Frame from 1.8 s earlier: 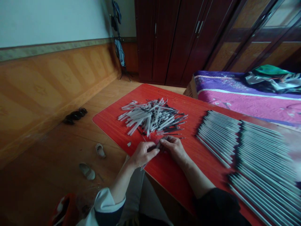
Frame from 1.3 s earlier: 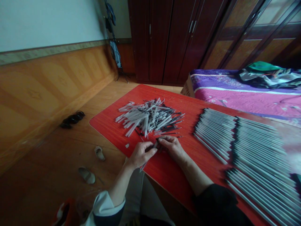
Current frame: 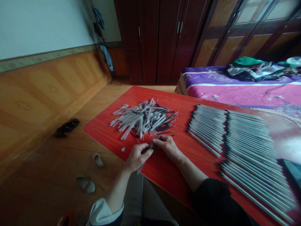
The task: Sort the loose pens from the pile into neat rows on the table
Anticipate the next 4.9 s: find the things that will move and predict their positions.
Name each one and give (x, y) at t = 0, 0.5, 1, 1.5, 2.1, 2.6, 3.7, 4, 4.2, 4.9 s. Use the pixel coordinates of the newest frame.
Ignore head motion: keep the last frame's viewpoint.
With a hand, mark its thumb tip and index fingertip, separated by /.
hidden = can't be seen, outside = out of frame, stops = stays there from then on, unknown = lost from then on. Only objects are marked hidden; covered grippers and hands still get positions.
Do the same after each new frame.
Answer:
translucent grey pen: (145, 158) (145, 158) (146, 158) (142, 152) (139, 147) (140, 147) (140, 141) stops
left hand: (153, 150)/(151, 154) (153, 149)/(152, 154) (154, 150)/(151, 155) (142, 141)/(144, 142) (134, 137)/(138, 139) (136, 137)/(139, 139) (131, 137)/(131, 137) (130, 136)/(130, 136) (130, 136)/(130, 137) (133, 137)/(134, 138)
right hand: (154, 139)/(153, 143) (153, 140)/(153, 143) (153, 139)/(154, 144) (163, 133)/(161, 134) (162, 117)/(162, 118) (157, 118)/(161, 117) (154, 145)/(157, 144) (153, 147)/(154, 146) (153, 147)/(155, 145) (151, 148)/(152, 147)

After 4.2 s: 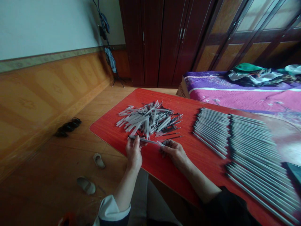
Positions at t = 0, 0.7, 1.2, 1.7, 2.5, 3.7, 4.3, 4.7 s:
translucent grey pen: (147, 141) (147, 142) (149, 142) (152, 145) (189, 147) hidden hidden hidden
left hand: (139, 136)/(138, 137) (142, 138)/(142, 139) (142, 137)/(142, 139) (147, 139)/(147, 139) (160, 145)/(159, 140) (154, 146)/(154, 142) stops
right hand: (161, 147)/(162, 146) (160, 148)/(160, 147) (159, 147)/(158, 147) (184, 143)/(183, 143) (199, 152)/(197, 154) (197, 144)/(196, 144) (165, 127)/(162, 125) (165, 127)/(164, 129)

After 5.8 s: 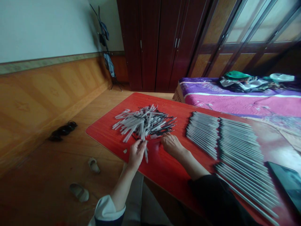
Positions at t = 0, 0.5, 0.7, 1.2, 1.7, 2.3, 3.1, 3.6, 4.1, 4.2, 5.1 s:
translucent grey pen barrel: (145, 150) (146, 151) (146, 152) (149, 156) (149, 155) (148, 155) (147, 157) (148, 155) stops
thin black pen refill: (166, 139) (159, 132) (159, 135) (161, 133) (158, 134) hidden hidden hidden hidden hidden hidden
left hand: (145, 141)/(146, 145) (149, 143)/(149, 145) (149, 144)/(149, 143) (154, 150)/(154, 148) (154, 150)/(154, 148) (152, 147)/(153, 145) (152, 150)/(150, 155) (152, 148)/(153, 145) (151, 147)/(152, 145) (151, 147)/(152, 145) (150, 147)/(152, 141)
right hand: (165, 141)/(163, 144) (157, 134)/(156, 133) (159, 130)/(157, 124) (162, 127)/(163, 119) (161, 127)/(164, 120) (152, 137)/(151, 137) (137, 136)/(134, 135) (149, 127)/(149, 129) (158, 137)/(156, 135) (157, 137)/(155, 135) (154, 139)/(152, 137)

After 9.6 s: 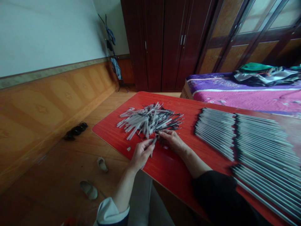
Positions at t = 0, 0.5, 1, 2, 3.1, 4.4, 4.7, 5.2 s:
translucent grey pen barrel: (150, 151) (151, 151) (151, 150) (151, 151) (151, 147) (141, 141) stops
left hand: (155, 144)/(158, 141) (155, 145)/(158, 142) (155, 144)/(158, 142) (155, 145)/(158, 142) (154, 143)/(157, 142) (136, 136)/(136, 137) stops
right hand: (158, 133)/(158, 137) (157, 134)/(158, 138) (158, 134)/(157, 136) (157, 134)/(157, 137) (165, 118)/(164, 118) (153, 147)/(155, 148) stops

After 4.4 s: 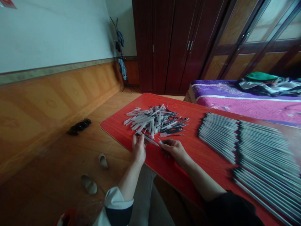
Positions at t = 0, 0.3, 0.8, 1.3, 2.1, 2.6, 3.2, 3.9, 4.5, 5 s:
translucent grey pen barrel: (148, 139) (149, 139) (149, 140) (151, 140) (178, 144) hidden hidden hidden hidden hidden
translucent grey pen barrel: hidden hidden hidden hidden hidden hidden hidden (165, 134) (152, 139) (155, 146)
left hand: (144, 133)/(143, 135) (142, 133)/(140, 135) (144, 134)/(142, 135) (146, 134)/(147, 135) (156, 139)/(154, 133) (155, 138)/(154, 134) (154, 137)/(153, 134) (155, 138)/(154, 134) (151, 136)/(152, 135) (155, 137)/(155, 138)
right hand: (160, 144)/(161, 146) (160, 146)/(161, 147) (159, 146)/(161, 147) (160, 146)/(160, 148) (188, 151)/(188, 155) (223, 155)/(224, 160) (185, 135)/(184, 136) (169, 128)/(166, 129) (163, 137)/(161, 138) (171, 137)/(169, 139)

